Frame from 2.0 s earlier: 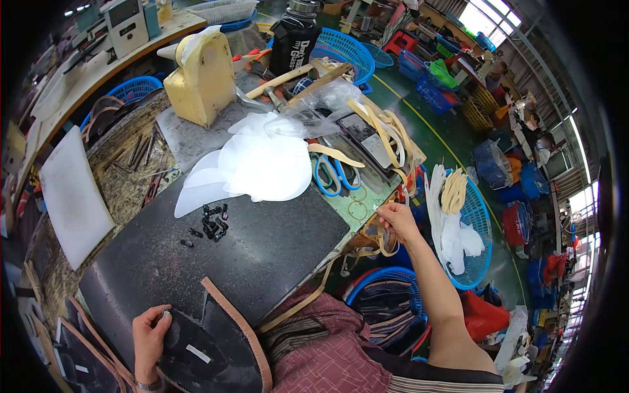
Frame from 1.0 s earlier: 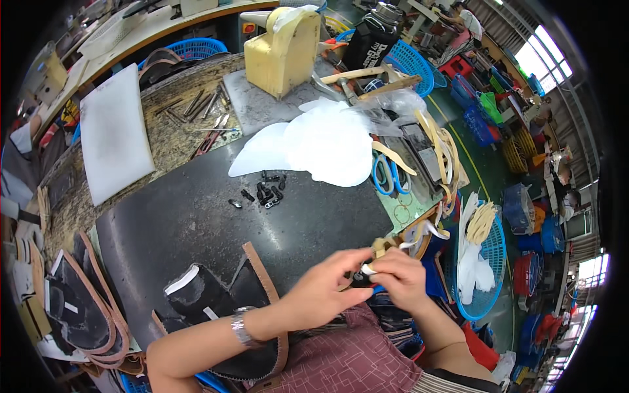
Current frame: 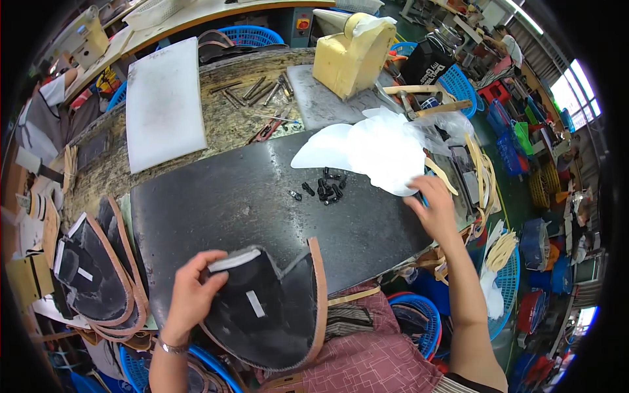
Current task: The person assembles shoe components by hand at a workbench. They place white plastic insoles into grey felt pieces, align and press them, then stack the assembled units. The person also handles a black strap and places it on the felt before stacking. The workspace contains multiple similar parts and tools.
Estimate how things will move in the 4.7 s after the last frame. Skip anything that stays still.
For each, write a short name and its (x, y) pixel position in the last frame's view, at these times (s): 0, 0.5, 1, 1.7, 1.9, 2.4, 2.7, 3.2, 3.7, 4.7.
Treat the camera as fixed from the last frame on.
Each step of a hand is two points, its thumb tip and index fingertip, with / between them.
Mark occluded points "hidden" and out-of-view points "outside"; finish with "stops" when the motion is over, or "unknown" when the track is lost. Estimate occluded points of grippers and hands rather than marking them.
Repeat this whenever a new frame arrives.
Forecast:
black shoe upper with grey lining: (263, 307) (221, 247) (221, 247) (221, 247) (221, 247) (221, 247) (221, 247) (237, 292) (232, 283) (260, 309)
white plastic crescent insert: hidden hidden (402, 164) (376, 185) (239, 282) (234, 281) (234, 279) (264, 318) (293, 315) hidden
left hand: (221, 276)/(218, 253) (336, 228)/(344, 209) (387, 181)/(384, 150) (284, 153)/(276, 125) (208, 277)/(188, 241) (201, 281)/(181, 250) (186, 213)/(167, 192) (195, 281)/(193, 262) (225, 319)/(231, 300) (217, 266)/(217, 251)
right hand: (410, 200)/(414, 185) (388, 183)/(377, 174) (392, 142)/(390, 125) (430, 141)/(426, 128) (277, 253)/(278, 250) (268, 259)/(272, 250) (238, 194)/(248, 183) (234, 242)/(228, 246) (244, 249)/(228, 239) (261, 251)/(244, 239)

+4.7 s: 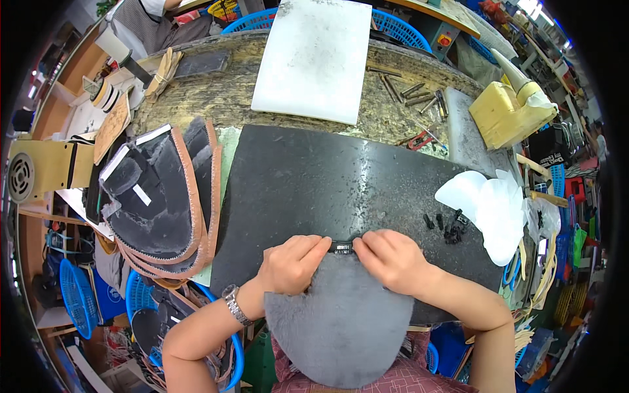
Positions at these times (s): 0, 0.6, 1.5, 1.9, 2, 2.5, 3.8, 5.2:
black shoe upper with grey lining: (341, 314) (345, 309) (347, 295) (344, 295) (344, 289) (299, 106) (319, 114) (319, 114)
black shoe upper with grey fur lining: (150, 198) (150, 198) (150, 198) (150, 198) (150, 198) (155, 190) (335, 246) (356, 285)
white plastic crescent insert: hidden hidden hidden hidden hidden hidden (349, 297) (375, 338)
left hand: (316, 255)/(326, 241) (315, 264)/(329, 248) (332, 255)/(342, 229) (358, 287)/(361, 241) (351, 290)/(359, 247) (127, 172)/(103, 172) (308, 295)/(288, 244) (333, 290)/(342, 275)
right hand: (370, 259)/(362, 242) (380, 269)/(365, 250) (394, 312)/(374, 303) (381, 322)/(367, 297) (379, 329)/(368, 299) (336, 181)/(318, 160) (389, 288)/(391, 283) (383, 250)/(376, 230)

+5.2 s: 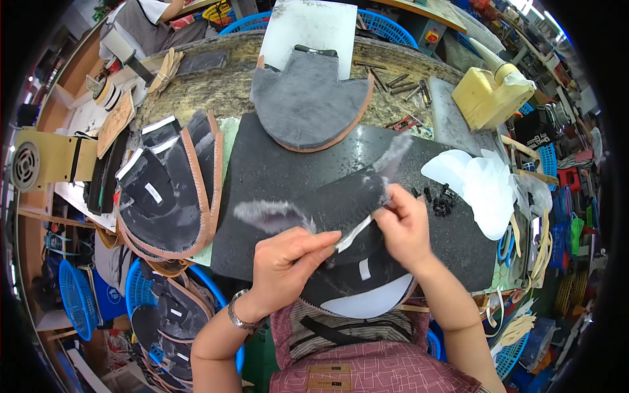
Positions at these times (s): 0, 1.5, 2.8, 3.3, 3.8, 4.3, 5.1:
black shoe upper with grey fur lining: (349, 246) (331, 261) (326, 254) (320, 106) stops
black shoe upper with grey fur lining: (163, 198) (163, 198) (163, 198) (159, 199) (337, 241) (320, 225) (320, 225)
left hand: (328, 251)/(335, 234) (305, 225)/(322, 214) (289, 223)/(286, 183) (102, 213)/(95, 205) (333, 210)/(348, 166) (468, 211)/(484, 197) (488, 242)/(478, 234)
right hand: (373, 216)/(365, 198) (379, 257)/(358, 222) (344, 304)/(327, 293) (390, 174)/(394, 145) (474, 206)/(478, 190) (517, 208)/(517, 205) (531, 203)/(531, 200)

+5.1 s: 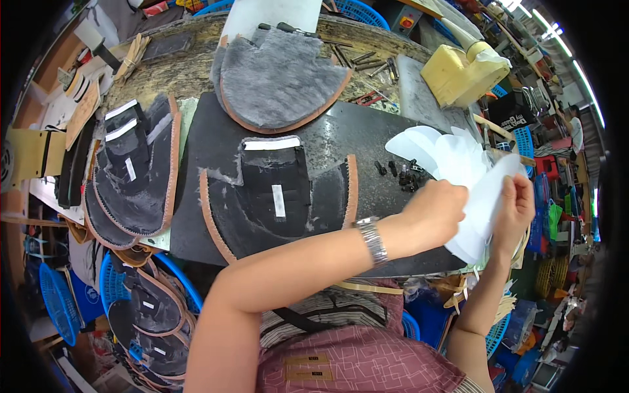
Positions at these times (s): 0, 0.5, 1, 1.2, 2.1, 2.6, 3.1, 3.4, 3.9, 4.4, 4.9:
black shoe upper with grey fur lining: (278, 201) (278, 201) (278, 201) (278, 201) (282, 216) (293, 206) (280, 254) (296, 259) (300, 254) (310, 256) (285, 225)
white plastic crescent insert: (484, 211) (502, 221) (317, 284) (287, 262) (283, 269) (308, 291) hidden hidden hidden hidden hidden
left hand: (461, 217)/(449, 210) (451, 186)/(439, 147) (269, 262)/(250, 201) (244, 249)/(218, 202) (253, 168)/(246, 143) (262, 247)/(268, 236) (269, 200)/(274, 185) (273, 205)/(282, 187) (281, 209)/(288, 193) (318, 245)/(320, 205) (171, 146)/(153, 122)
right hand: (507, 179)/(507, 177) (511, 206)/(510, 203) (320, 261)/(317, 249) (331, 242)/(330, 239) (293, 173)/(306, 173) (316, 209)/(318, 188) (313, 208)/(307, 193) (319, 211)/(312, 199) (356, 237)/(330, 206) (347, 294)/(333, 276) (324, 284)/(308, 280)

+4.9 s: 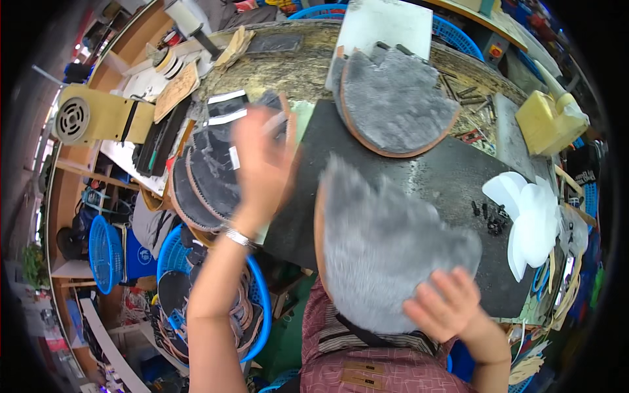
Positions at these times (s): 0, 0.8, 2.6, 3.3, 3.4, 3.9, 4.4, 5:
black shoe upper with grey fur lining: (388, 246) (390, 100) stops
black shoe upper with grey fur lining: (221, 167) (384, 232) (381, 231) (381, 231) (381, 231) (381, 222) (391, 238) (407, 241)
white plastic crescent insert: hidden hidden (508, 180) (374, 275) (373, 275) (372, 273) (376, 294) (354, 296)
left hand: (284, 147)/(269, 119) (376, 178)/(386, 143) (493, 191)/(494, 188) (341, 256)/(330, 208) (343, 256)/(336, 209) (363, 176)/(348, 147) (361, 269)/(372, 255) (363, 220)/(372, 190)
right hand: (409, 306)/(399, 301) (523, 238)/(530, 218) (544, 257)/(555, 242) (412, 265)/(414, 267) (410, 265)/(413, 267) (403, 181)/(419, 181) (418, 241)/(412, 230) (389, 240)/(389, 213)

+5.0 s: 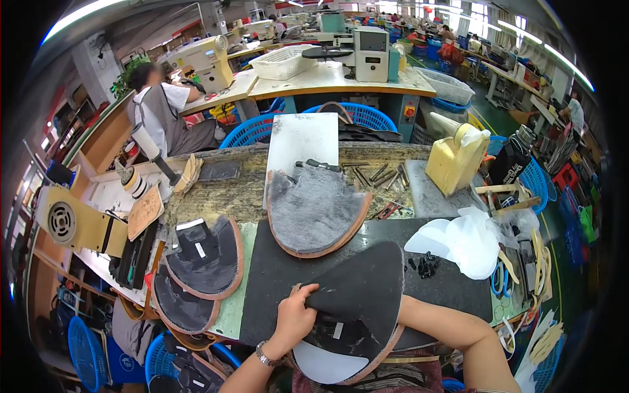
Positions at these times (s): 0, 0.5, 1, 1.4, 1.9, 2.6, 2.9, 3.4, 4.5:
black shoe upper with grey fur lining: (352, 309) (350, 289) (340, 308) (337, 308) (327, 308) (342, 292) (334, 295) (351, 356) (352, 349)
white plastic crescent insert: (327, 365) (317, 365) (320, 383) hidden hidden hidden (343, 367) hidden hidden
left hand: (312, 304)/(313, 281) (315, 310)/(294, 276) (311, 333)/(298, 298) (301, 329)/(306, 344) (303, 330)/(321, 335) (285, 343)/(268, 320) (331, 317)/(329, 306) (329, 316)/(335, 302) (332, 312)/(337, 299)
right hand: (336, 313)/(329, 293) (344, 302)/(331, 297) (360, 311)/(342, 309) (374, 314)/(347, 315) (373, 317)/(350, 316) (356, 304)/(344, 304) (351, 313)/(345, 307) (373, 309)/(361, 300) (372, 315)/(366, 303)

